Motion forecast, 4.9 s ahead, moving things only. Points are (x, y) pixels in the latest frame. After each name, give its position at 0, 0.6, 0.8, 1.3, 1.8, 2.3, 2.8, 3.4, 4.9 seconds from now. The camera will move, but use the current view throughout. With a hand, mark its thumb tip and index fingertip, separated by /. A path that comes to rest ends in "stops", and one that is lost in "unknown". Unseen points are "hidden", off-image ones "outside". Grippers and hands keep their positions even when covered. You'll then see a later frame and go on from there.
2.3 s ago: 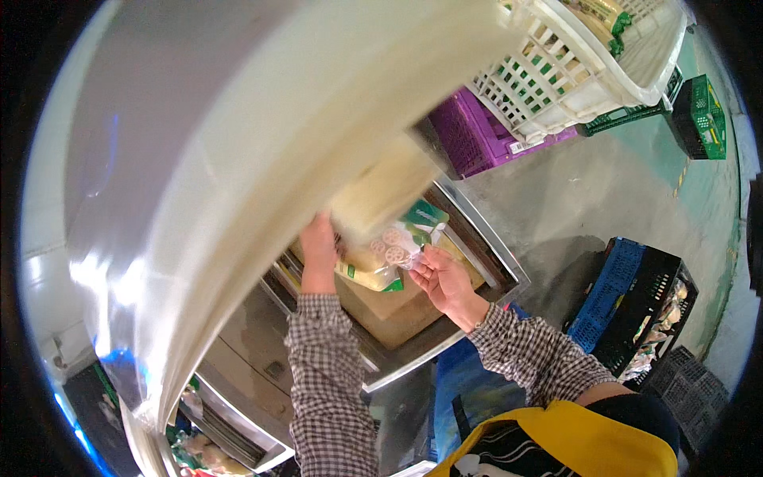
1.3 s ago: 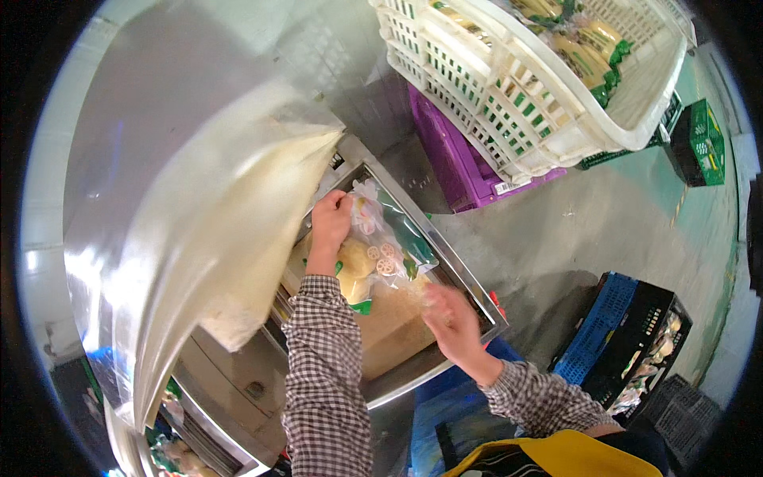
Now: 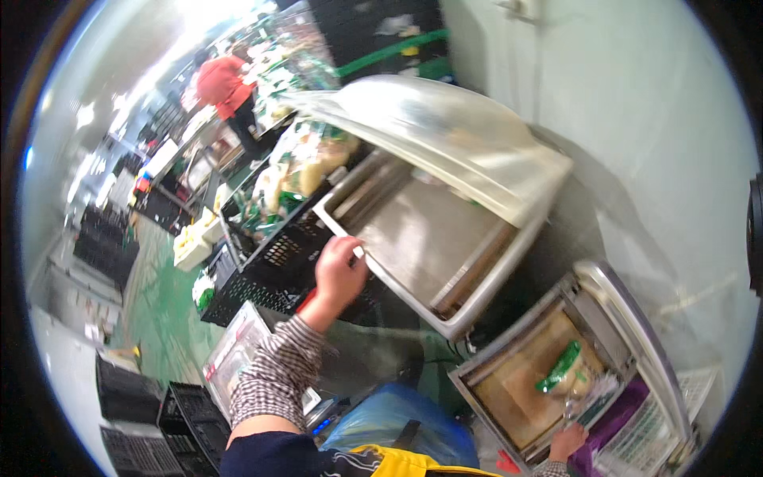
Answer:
green-trimmed bag of lotus root: hidden (265, 180) (256, 174) (243, 218) (252, 213) (252, 213) hidden hidden hidden
green-trimmed bag of lotus root: hidden (299, 159) (299, 159) (299, 159) (299, 159) (298, 151) (371, 292) (532, 390) (511, 382)
left hand: (360, 249)/(358, 242) (269, 173)/(269, 172) (230, 171)/(232, 170) (207, 185)/(210, 186) (284, 160)/(279, 153) (285, 145)/(287, 143) (329, 262)/(329, 247) (499, 396)/(503, 398) (471, 371)/(477, 368)
right hand: (572, 424)/(581, 420) (498, 422)/(506, 413) (458, 397)/(465, 385) (400, 330)/(400, 312) (415, 363)/(420, 350) (421, 390)/(429, 375) (411, 333)/(419, 294) (559, 365)/(553, 369) (514, 354)/(515, 332)

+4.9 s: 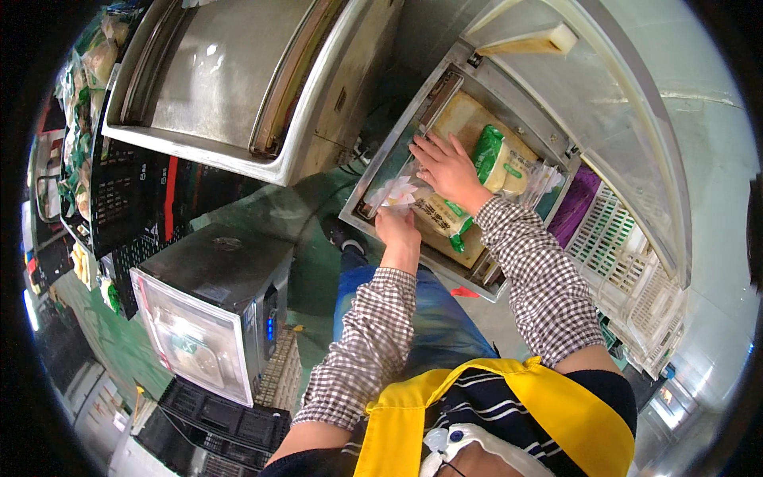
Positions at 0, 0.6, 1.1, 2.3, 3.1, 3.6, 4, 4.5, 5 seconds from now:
clear vacuum sealer lid with red label: (596, 107) (596, 107) (598, 107) (468, 166) (487, 165) (474, 167) stops
left hand: (379, 204)/(385, 197) (410, 214)/(378, 194) (372, 225)/(347, 205) (325, 300)/(300, 282) (258, 338)/(263, 335) (267, 309)/(271, 307) (363, 244)/(346, 219) (380, 232)/(349, 176) (387, 233)/(356, 180)
right hand: (422, 173)/(414, 146) (417, 167)/(413, 135) (652, 202)/(670, 122) (427, 250)/(410, 233) (440, 241)/(427, 223) (433, 248)/(421, 229) (431, 254)/(412, 236) (425, 264)/(403, 247) (427, 266)/(410, 250)

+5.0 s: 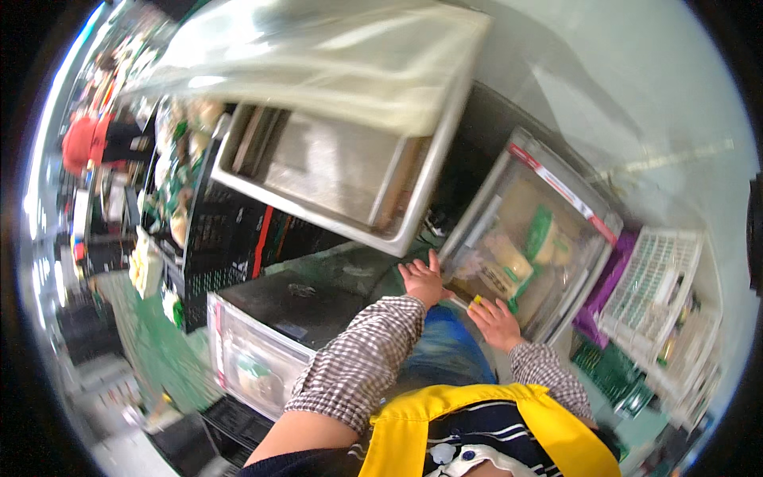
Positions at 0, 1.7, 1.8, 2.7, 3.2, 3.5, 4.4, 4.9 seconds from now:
green-trimmed bag of lotus root: hidden (173, 222) (173, 221) (144, 250) (240, 451) outside outside outside
left hand: (453, 294)/(430, 250) (194, 237)/(190, 239) (195, 228)/(186, 232) (126, 281)/(126, 274) (210, 457)/(212, 449) outside outside outside
right hand: (483, 323)/(471, 309) (497, 297)/(493, 276) (497, 297)/(493, 276) (506, 315)/(500, 304) (496, 324)/(490, 281) (506, 304)/(489, 267) outside outside

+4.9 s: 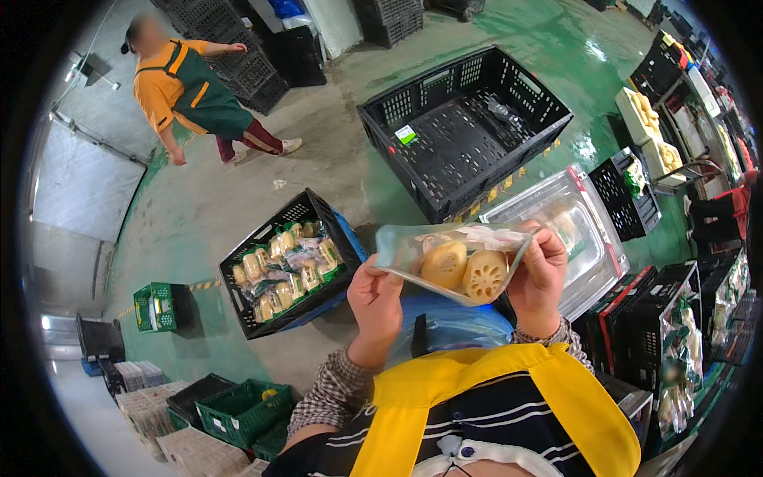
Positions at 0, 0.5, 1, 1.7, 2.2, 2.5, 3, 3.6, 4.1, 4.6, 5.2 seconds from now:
green-trimmed bag of lotus root: (455, 262) (477, 281) (469, 290) (470, 261) (488, 263) (491, 263) (472, 256) (458, 261) (455, 265) stops
clear vacuum sealer lid with red label: (566, 238) (566, 238) (566, 238) (566, 238) (566, 238) (566, 238) (566, 238) (566, 238) (566, 238) (566, 238) (553, 247)
left hand: (391, 270)/(389, 263) (404, 286)/(406, 263) (401, 272)/(403, 276) (403, 248)/(409, 243) (443, 255)/(451, 254) (438, 255)/(445, 256) (418, 247)/(425, 248) (404, 256)/(411, 257) (403, 261)/(413, 258) (405, 266)/(412, 265) (410, 269)/(417, 267)
right hand: (528, 235)/(524, 239) (547, 274)/(541, 277) (541, 284)/(536, 282) (514, 245)/(508, 249) (517, 246)/(517, 250) (512, 259)/(504, 266) (505, 295)/(499, 293) (510, 284)/(502, 284) (505, 285)/(502, 286) (499, 286)/(500, 287) (498, 286)/(499, 285)

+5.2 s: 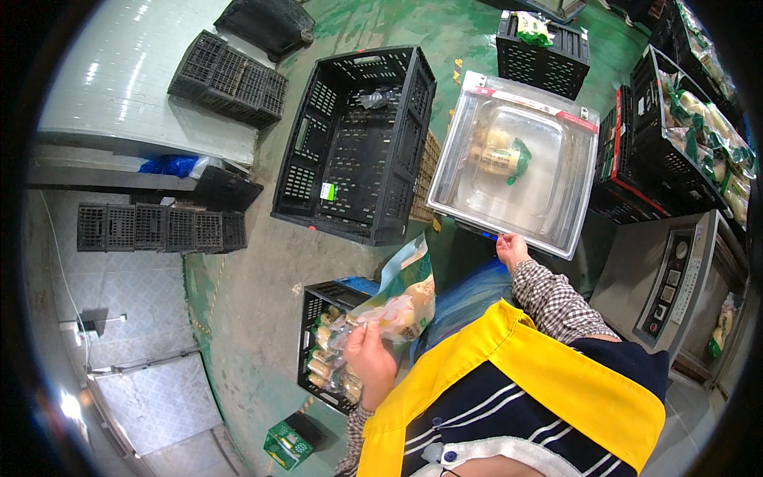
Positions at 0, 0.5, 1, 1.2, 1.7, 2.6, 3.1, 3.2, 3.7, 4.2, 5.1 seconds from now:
green-trimmed bag of lotus root: (396, 302) (405, 297) (415, 276) (420, 265) (429, 275) (409, 382) (427, 374) (420, 366) (406, 298) (525, 174) (508, 174)
green-trimmed bag of lotus root: (498, 156) (498, 156) (498, 156) (494, 158) (497, 163) (343, 335) (334, 310) (334, 311) (327, 310) stops
clear vacuum sealer lid with red label: (516, 163) (512, 159) (515, 118) (514, 85) stops
left hand: (373, 321)/(377, 315) (376, 319)/(385, 314) (390, 309)/(398, 307) (395, 301)/(404, 299) (405, 310)/(413, 309) (404, 412)/(402, 410) (419, 408)/(417, 405) (411, 402)/(409, 398) (394, 336)/(396, 331) (496, 191)/(501, 184) (458, 201)/(450, 201)
right hand: (502, 235)/(504, 233) (513, 204)/(517, 188) (512, 143)/(507, 136) (504, 138)/(509, 118) (500, 160)/(501, 141) (355, 324)/(335, 317) (339, 311)/(337, 315) (342, 315)/(338, 318) (407, 265)/(401, 265) (511, 135)/(512, 136) (491, 129)/(492, 133)

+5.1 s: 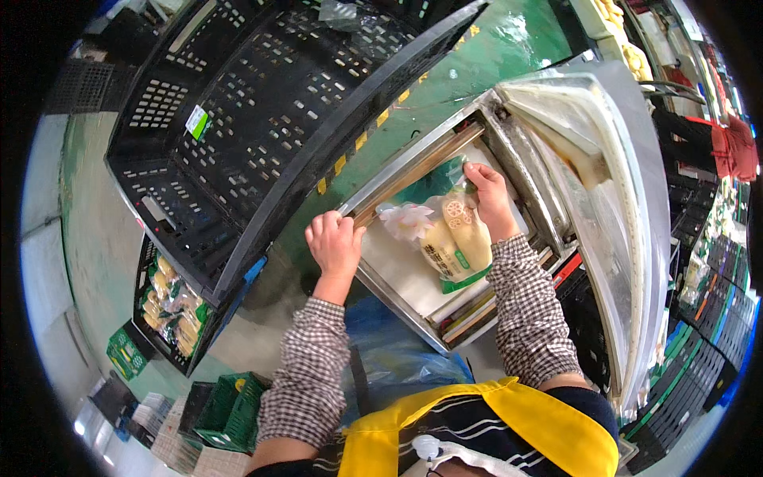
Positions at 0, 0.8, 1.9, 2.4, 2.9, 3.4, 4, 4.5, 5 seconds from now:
clear vacuum sealer lid with red label: (602, 209) (602, 209) (602, 209) (602, 209) (571, 265) (455, 235) (460, 224) (474, 232) (463, 219)
left hand: (361, 228)/(351, 227) (382, 217)/(386, 210) (391, 224)/(387, 219) (397, 230)/(376, 203) (317, 299)/(305, 279) (303, 322)/(295, 306) (351, 312)/(348, 294) (439, 322)/(455, 300) (452, 358)/(480, 349)
right hand: (467, 165)/(463, 171) (450, 150)/(450, 159) (447, 167)/(441, 152) (456, 176)/(450, 154) (567, 305)/(591, 240) (382, 286)/(373, 263) (380, 286)/(370, 263) (383, 288)/(386, 261) (386, 281)/(363, 258)

